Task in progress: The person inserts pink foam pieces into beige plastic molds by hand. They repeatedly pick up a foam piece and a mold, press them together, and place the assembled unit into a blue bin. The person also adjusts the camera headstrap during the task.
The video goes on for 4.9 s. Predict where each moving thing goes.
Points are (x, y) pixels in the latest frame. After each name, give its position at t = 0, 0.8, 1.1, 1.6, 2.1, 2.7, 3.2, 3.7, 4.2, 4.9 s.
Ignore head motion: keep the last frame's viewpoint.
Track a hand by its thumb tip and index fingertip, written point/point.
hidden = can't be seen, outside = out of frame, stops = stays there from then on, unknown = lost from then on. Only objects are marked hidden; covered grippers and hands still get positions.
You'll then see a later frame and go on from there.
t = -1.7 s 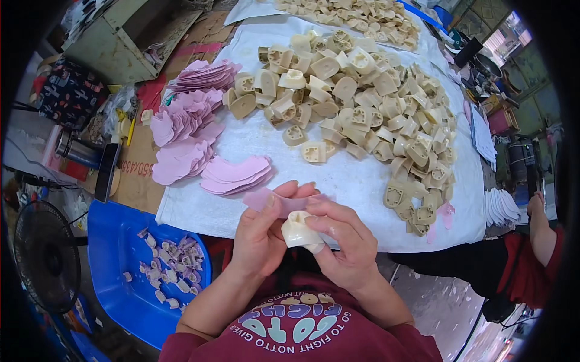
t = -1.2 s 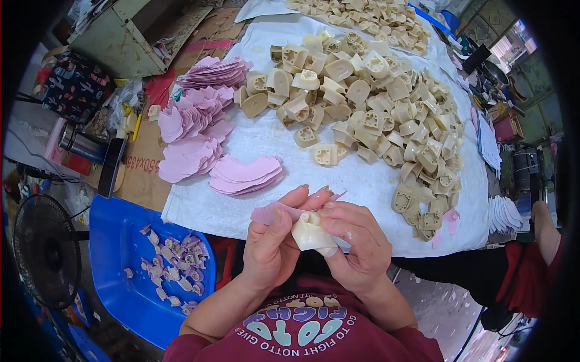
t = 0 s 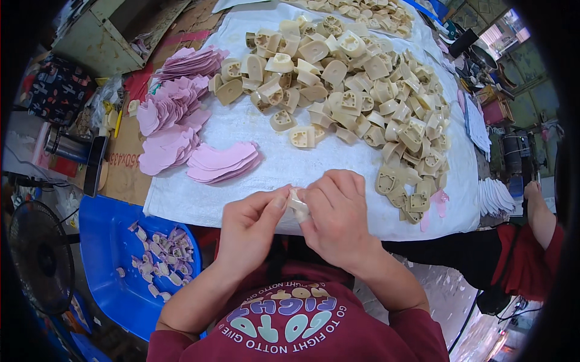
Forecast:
beige plastic heel mold: (298, 205) (296, 207) (291, 207) (278, 213) (287, 224) (287, 222) (281, 212) (279, 206) (286, 201) (276, 217)
pink foam piece: (295, 191) (280, 206) (282, 195) (298, 207) (306, 213) (274, 226) (271, 207) (276, 209) (281, 196) (279, 215)
left hand: (285, 201)/(290, 194) (277, 192)/(288, 177) (278, 198)/(284, 193) (265, 224)/(264, 214) (276, 238)/(277, 230) (277, 236)/(285, 236) (272, 220)/(275, 209) (282, 205)/(274, 202) (286, 205)/(268, 171) (259, 198)/(262, 164)
right hand: (306, 214)/(306, 197) (295, 214)/(295, 200) (288, 213)/(291, 201) (283, 238)/(293, 195) (330, 222)/(313, 210) (295, 242)/(299, 218) (283, 227)/(287, 210) (293, 209)/(292, 199) (300, 200)/(298, 192) (278, 214)/(264, 183)

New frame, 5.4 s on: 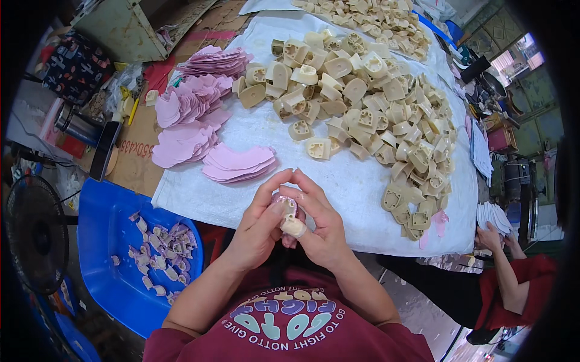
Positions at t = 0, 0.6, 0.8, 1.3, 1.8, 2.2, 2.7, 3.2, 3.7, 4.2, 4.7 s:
beige plastic heel mold: (287, 210) (290, 213) (298, 218) (300, 224) (300, 210) (298, 203) (298, 203) (308, 220) (295, 204) (286, 199) (285, 201)
pink foam piece: (282, 204) (288, 212) (295, 227) (297, 232) (300, 199) (296, 192) (298, 194) (307, 220) (294, 200) (284, 196) (283, 196)
left hand: (279, 203)/(281, 169) (300, 233)/(277, 164) (291, 229)/(305, 177) (289, 235)/(293, 208) (303, 221)/(287, 204) (304, 212)/(284, 200) (289, 207)/(288, 185) (305, 229)/(308, 189) (295, 217)/(292, 209) (289, 209)/(284, 207) (284, 206)/(283, 209)
right hand: (287, 221)/(284, 189) (297, 219)/(288, 188) (316, 202)/(299, 193) (313, 216)/(301, 206) (317, 198)/(305, 191) (310, 202)/(301, 184) (312, 205)/(303, 182) (317, 205)/(311, 236) (313, 197)/(303, 201) (300, 196)/(292, 196) (298, 197)/(293, 193)

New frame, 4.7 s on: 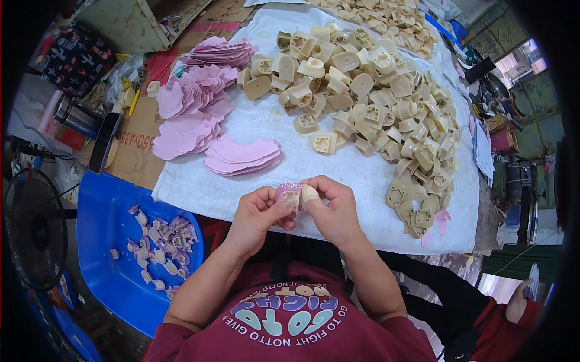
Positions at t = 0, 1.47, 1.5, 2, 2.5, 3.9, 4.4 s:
pink foam piece: (242, 151) (257, 166) (251, 180) (273, 170) (294, 174) (283, 191) (305, 192)
beige plastic heel mold: (324, 142) (324, 142) (324, 142) (345, 143) (354, 189) (302, 215) (311, 209)
left hand: (288, 202)/(287, 205) (257, 198)/(253, 173) (269, 203)/(266, 177) (254, 157)/(272, 147) (283, 162)/(294, 159) (272, 190)/(308, 168) (285, 196)/(297, 192)
right hand: (302, 193)/(297, 188) (296, 178)/(294, 170) (285, 194)/(283, 185) (341, 171)/(339, 152) (356, 199)/(360, 176) (311, 221)/(323, 208) (321, 220)/(321, 205)

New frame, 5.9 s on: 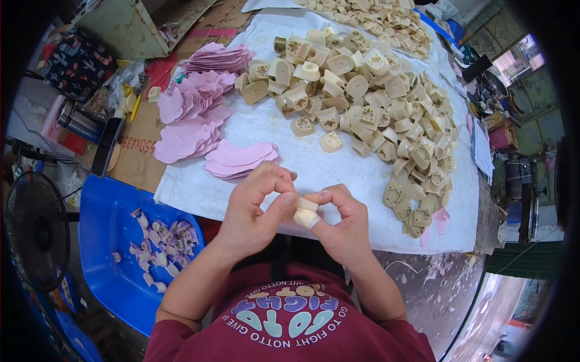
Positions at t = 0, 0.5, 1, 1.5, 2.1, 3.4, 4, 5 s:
pink foam piece: (295, 196) (326, 205) (318, 206) (309, 203) (286, 208) (292, 214) (290, 207) (308, 201)
beige plastic heel mold: (306, 206) (305, 227) (309, 212) (304, 203) (296, 211) (287, 204) (294, 208) (308, 215)
left hand: (293, 199)/(295, 197) (295, 240)/(292, 230) (295, 226)/(300, 219) (298, 210)/(299, 204) (297, 209)/(292, 205) (281, 183)/(285, 161) (301, 230)/(279, 157) (306, 224)/(302, 198)
right hand: (307, 215)/(310, 201) (344, 220)/(341, 173) (327, 222)/(318, 197) (310, 211)/(314, 195) (313, 209)/(312, 202) (291, 198)/(285, 180) (301, 217)/(292, 187) (325, 202)/(311, 192)

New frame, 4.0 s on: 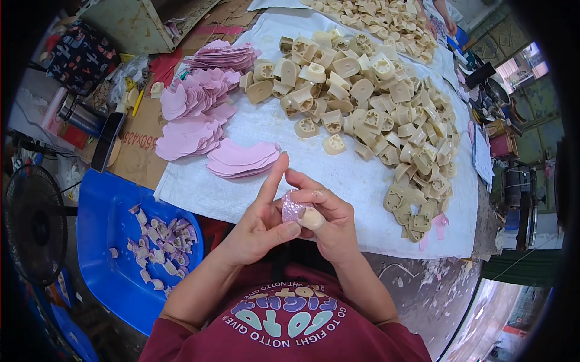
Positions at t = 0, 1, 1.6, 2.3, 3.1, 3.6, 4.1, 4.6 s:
pink foam piece: (292, 208) (310, 203) (305, 188) hidden hidden hidden hidden hidden
beige plastic heel mold: (295, 210) (309, 216) (305, 201) hidden hidden hidden hidden hidden
left hand: (303, 232)/(282, 158) (307, 225)/(304, 200) (312, 211)/(297, 192) (305, 202)/(309, 201) (225, 357)/outside (226, 353)/(232, 352) (227, 339)/(232, 334) unknown
right hand: (303, 219)/(294, 189) (327, 204)/(313, 194) (318, 200)/(311, 178) (312, 215)/(303, 224) (335, 254)/(328, 241) (352, 290)/(353, 285) (345, 292)/(345, 288) (342, 303)/(340, 299)

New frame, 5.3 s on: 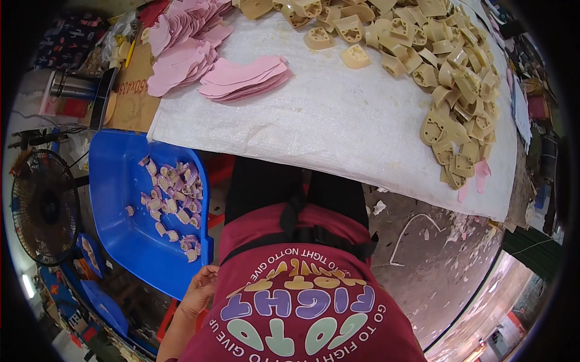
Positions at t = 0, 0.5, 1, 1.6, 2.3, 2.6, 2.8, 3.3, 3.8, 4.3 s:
left hand: (221, 284)/(220, 271) (216, 286)/(225, 279) (206, 288)/(208, 289) (260, 229)/(262, 233) (283, 170)/(295, 179) (270, 172)/(288, 175) (248, 159)/(268, 162) (250, 154)/(277, 167) (251, 148)/(277, 160) (304, 175)/(304, 161)
right hand: (361, 276)/(354, 272) (362, 290)/(351, 287) (368, 303)/(354, 299) (371, 234)/(364, 249) (336, 203)/(357, 187) (302, 225)/(297, 201) (301, 226)/(295, 203) (316, 228)/(314, 205) (320, 232)/(312, 197) (335, 243)/(342, 204)

